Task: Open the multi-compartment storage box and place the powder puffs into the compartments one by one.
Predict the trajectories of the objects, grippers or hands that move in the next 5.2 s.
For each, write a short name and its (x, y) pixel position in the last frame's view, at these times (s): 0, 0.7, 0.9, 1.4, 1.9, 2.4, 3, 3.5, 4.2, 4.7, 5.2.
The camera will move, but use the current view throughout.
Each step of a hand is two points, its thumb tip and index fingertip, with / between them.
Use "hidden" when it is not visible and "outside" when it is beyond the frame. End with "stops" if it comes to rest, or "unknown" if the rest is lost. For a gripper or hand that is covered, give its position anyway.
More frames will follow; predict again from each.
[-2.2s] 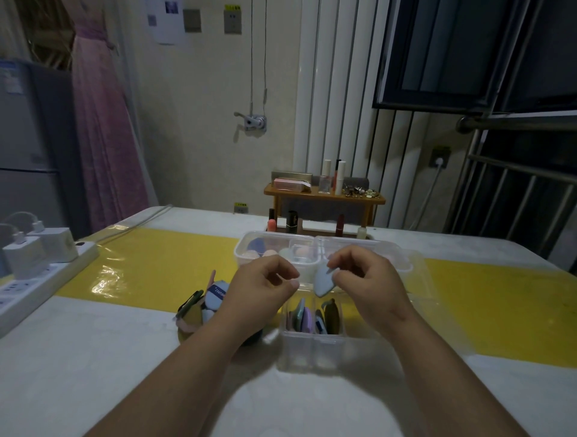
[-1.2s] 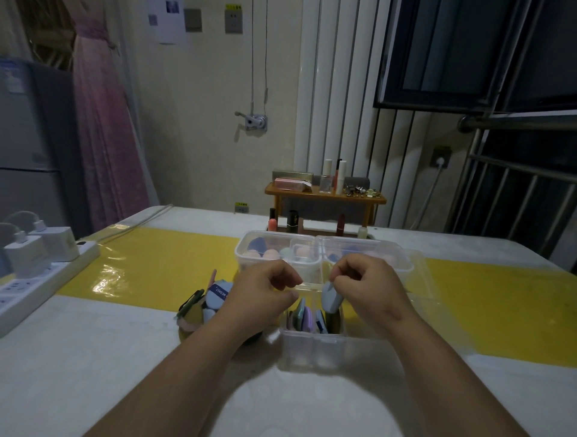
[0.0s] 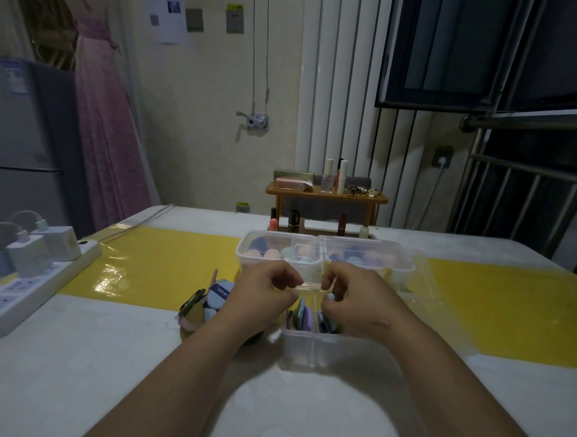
light blue powder puff: (329, 305) (328, 320) (322, 319) (312, 311) stops
blue puff with navy ribbon: (220, 294) (220, 294) (220, 294) (220, 294) hidden hidden (251, 268) (289, 269) (316, 274) (336, 308) (334, 317)
clear multi-compartment storage box: (348, 332) (348, 332) (348, 332) (348, 332) (348, 332) (338, 330) stops
left hand: (296, 291)/(302, 284) (293, 287)/(296, 288) (288, 286)/(291, 288) (284, 280)/(288, 282) (223, 275)/(240, 262) (233, 284)/(235, 280) (245, 260)/(236, 265) (278, 273)/(273, 264) (293, 278)/(292, 276) (281, 278)/(288, 280) (279, 281)/(288, 281)
right hand: (322, 300)/(320, 291) (325, 303)/(321, 302) (322, 298)/(319, 301) (314, 291)/(317, 290) (324, 283)/(319, 278) (316, 310)/(308, 284) (323, 274)/(311, 273) (326, 270)/(319, 267) (333, 272)/(324, 270) (337, 288)/(331, 293) (333, 297)/(325, 303)

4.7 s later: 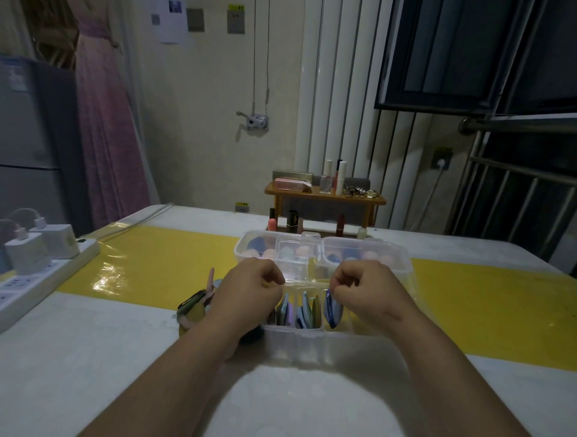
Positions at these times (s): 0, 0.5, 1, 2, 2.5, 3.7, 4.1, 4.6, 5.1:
dark green round puff: hidden hidden hidden hidden (252, 286) (298, 275) (327, 278) (338, 297) (338, 309)
left hand: (278, 278)/(285, 279) (276, 280)/(286, 280) (269, 273)/(279, 273) (240, 288)/(248, 285) (243, 271)/(246, 270) (286, 270)/(280, 270) (283, 282)/(286, 282) (281, 286)/(284, 286) (280, 287)/(283, 286)
right hand: (334, 288)/(328, 293) (330, 297)/(321, 302) (325, 303)/(322, 304) (323, 282)/(319, 286) (323, 283)/(317, 285) (320, 280)/(307, 267) (338, 268)/(335, 267) (342, 283)/(336, 284) (337, 291)/(332, 292)

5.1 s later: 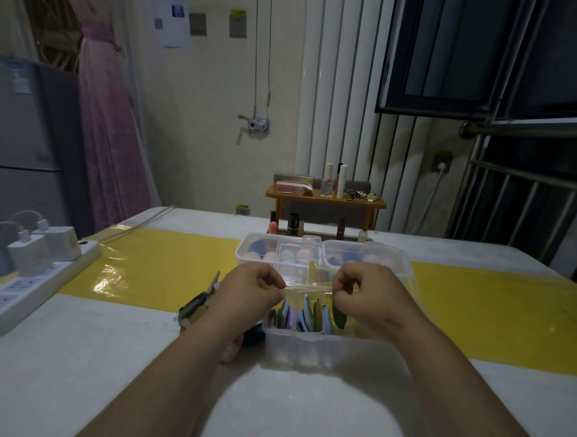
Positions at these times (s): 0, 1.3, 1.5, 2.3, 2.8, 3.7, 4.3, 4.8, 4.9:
pink and white puff: (255, 302) (255, 302) (255, 302) (259, 291) (265, 265) (318, 275) (342, 301) (341, 319) (341, 320)
left hand: (281, 290)/(284, 289) (245, 272)/(253, 266) (242, 285)/(256, 276) (260, 279)/(256, 273) (252, 259)/(255, 259) (278, 281)/(292, 279) (270, 279)/(283, 284) stops
right hand: (338, 294)/(333, 295) (329, 289)/(321, 291) (326, 290)/(319, 292) (325, 290)/(317, 292) (332, 280)/(322, 276) (336, 267)/(324, 261) (346, 285)/(338, 289) (335, 299)/(328, 305) (336, 301)/(327, 304)

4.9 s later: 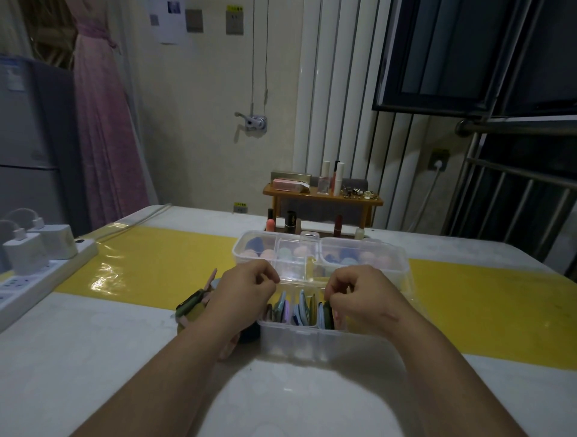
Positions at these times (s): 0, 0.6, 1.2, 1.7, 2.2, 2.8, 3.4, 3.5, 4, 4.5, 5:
dusty pink powder puff: (210, 279) (210, 279) hidden hidden (265, 256) (298, 273) (345, 290) (345, 293) (354, 306) (348, 319) (352, 323)
left hand: (267, 277)/(279, 281) (266, 279)/(278, 283) (220, 269)/(229, 257) (224, 268)/(220, 277) (254, 254)/(266, 247) (285, 271)/(298, 262) (269, 272)/(276, 268) (269, 273)/(277, 269) (262, 277)/(276, 271) (260, 276)/(275, 270) (218, 277)/(241, 266)
right hand: (332, 297)/(324, 301) (330, 291)/(322, 290) (331, 289)/(314, 282) (337, 278)/(320, 273) (333, 274)/(319, 267) (320, 281)/(302, 279) (348, 277)/(344, 281) (346, 277)/(345, 283) (349, 282)/(349, 292) (342, 300)/(342, 303) (343, 293)/(334, 296)

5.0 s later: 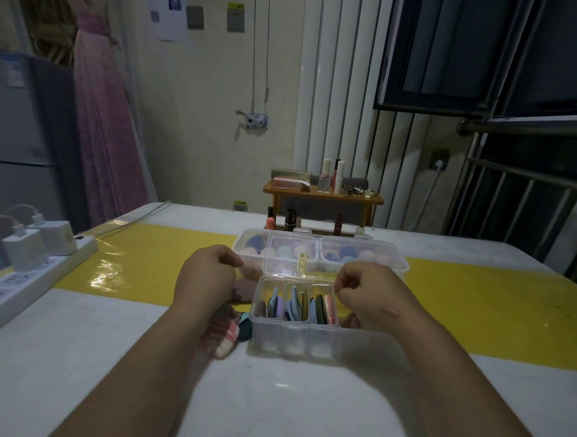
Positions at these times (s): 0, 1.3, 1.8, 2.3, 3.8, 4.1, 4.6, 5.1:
mauve teardrop powder puff: (244, 290) (249, 257) (278, 252) (304, 262) (347, 311) (347, 311) (346, 315) (345, 316)
left hand: (218, 275)/(241, 263) (237, 250)/(235, 254) (266, 255)/(268, 250) (289, 271)/(292, 255) (271, 260)/(276, 260) (271, 260)/(275, 260) (256, 259)/(264, 256) (220, 269)/(243, 257)
right hand: (343, 291)/(334, 295) (339, 282)/(327, 285) (333, 274)/(325, 264) (327, 264)/(313, 260) (347, 283)/(345, 292) (347, 283)/(345, 293) (348, 299)/(339, 301) (345, 295)/(336, 298)

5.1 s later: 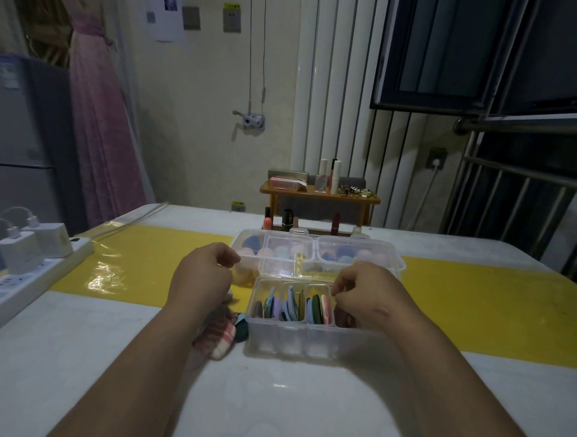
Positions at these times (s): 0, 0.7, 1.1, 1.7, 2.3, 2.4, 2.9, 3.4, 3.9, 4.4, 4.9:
gray-blue round puff: hidden (229, 294) (243, 278) (268, 249) (294, 264) (298, 264) (344, 280) (342, 290) (342, 294) (338, 292) (345, 298)
left hand: (216, 270)/(239, 258) (230, 293)/(225, 280) (231, 264)/(222, 272) (256, 245)/(259, 240) (279, 258)/(283, 256) (281, 260)/(285, 255) (271, 258)/(274, 254) stops
right hand: (342, 295)/(332, 297) (333, 281)/(324, 285) (332, 276)/(324, 282) (329, 271)/(321, 271) (316, 266)/(304, 261) (319, 263)/(309, 259) (351, 260)/(352, 269) (344, 266)/(350, 278) (343, 267)/(345, 279) (338, 266)/(331, 272) (346, 273)/(346, 283)

